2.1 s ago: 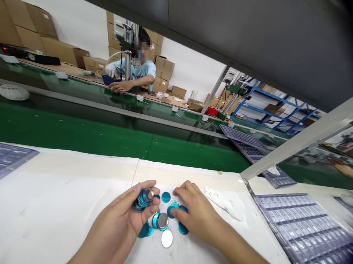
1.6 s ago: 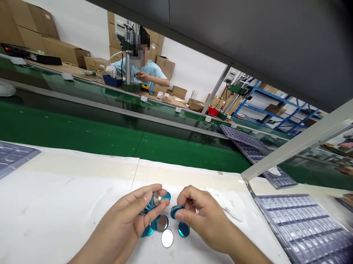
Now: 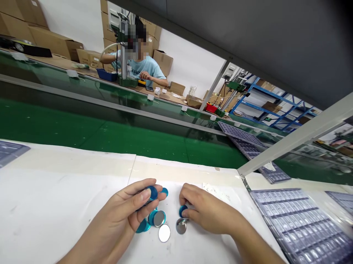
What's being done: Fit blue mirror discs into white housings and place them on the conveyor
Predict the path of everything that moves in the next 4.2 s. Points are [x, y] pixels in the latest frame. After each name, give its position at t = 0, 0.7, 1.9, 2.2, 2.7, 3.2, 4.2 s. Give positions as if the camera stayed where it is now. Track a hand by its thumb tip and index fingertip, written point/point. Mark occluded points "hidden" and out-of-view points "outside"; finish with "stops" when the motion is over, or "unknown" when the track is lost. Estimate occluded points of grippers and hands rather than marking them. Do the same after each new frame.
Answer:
stack of blue mirror discs: [149, 195] [151, 196] [159, 233] [164, 232] [151, 196] [134, 185] [136, 184]
few blue mirror discs: [183, 213] [185, 220] [176, 236] hidden hidden hidden hidden
small bunch of blue mirror discs: hidden hidden hidden hidden hidden [157, 219] [151, 223]
left hand: [152, 189]/[152, 181] [153, 190]/[155, 183] [176, 229]/[184, 214] [174, 225]/[178, 223] [153, 193]/[154, 185] [132, 174]/[139, 166] [129, 175]/[140, 164]
right hand: [187, 212]/[185, 211] [193, 224]/[187, 222] [173, 254]/[167, 247] [168, 240]/[149, 214] [171, 203]/[163, 198] [166, 245]/[163, 235] [149, 236]/[144, 216]

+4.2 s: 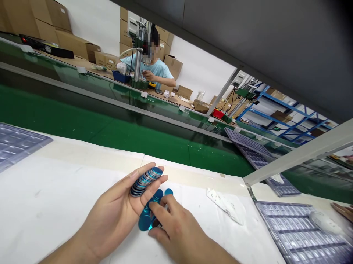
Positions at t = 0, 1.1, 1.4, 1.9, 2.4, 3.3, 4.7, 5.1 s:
stack of blue mirror discs: [146, 181] [151, 182] [151, 186] [161, 206] [163, 215] [163, 211] hidden hidden
small bunch of blue mirror discs: [156, 221] [159, 227] [160, 227] [182, 205] [177, 217] [179, 208] hidden hidden
round white housing: [327, 222] [327, 222] [327, 222] [327, 222] [327, 222] [327, 222] [327, 222] [315, 212]
left hand: [140, 172]/[150, 162] [150, 178]/[156, 167] [152, 180]/[155, 170] [164, 195]/[171, 194] [174, 207]/[178, 204] [175, 207]/[170, 200] unknown
right hand: [153, 234]/[149, 214] [164, 236]/[154, 228] [161, 232]/[157, 236] [176, 215]/[178, 212] [173, 222]/[173, 210] [182, 207]/[175, 214] [267, 190]/[264, 183] [307, 211]/[318, 214]

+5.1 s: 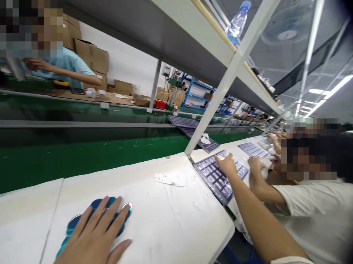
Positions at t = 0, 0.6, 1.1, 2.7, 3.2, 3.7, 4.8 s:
round white housing: [222, 157] [141, 207] [39, 226] [74, 251] outside hidden hidden
round white housing: hidden [217, 161] [217, 161] [217, 161] [207, 163] [200, 166] hidden
blue mirror disc: hidden hidden [106, 222] [81, 255] hidden hidden hidden
right hand: [220, 158]/[225, 157] [140, 217]/[156, 168] [107, 228]/[107, 229] [67, 256]/[74, 223] [209, 155]/[208, 151] [193, 165]/[205, 152] [115, 200]/[108, 208]

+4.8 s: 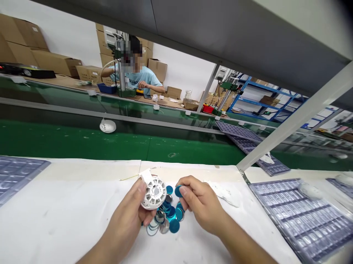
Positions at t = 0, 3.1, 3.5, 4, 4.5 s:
round white housing: [310, 191] [145, 190] [153, 189] [161, 197] [161, 200]
blue mirror disc: hidden [168, 200] [176, 194] [171, 205] [169, 206]
right hand: [181, 188]/[174, 192] [174, 201]/[164, 198] [179, 189]/[175, 201] [173, 204]/[172, 203] [170, 201]/[172, 199]

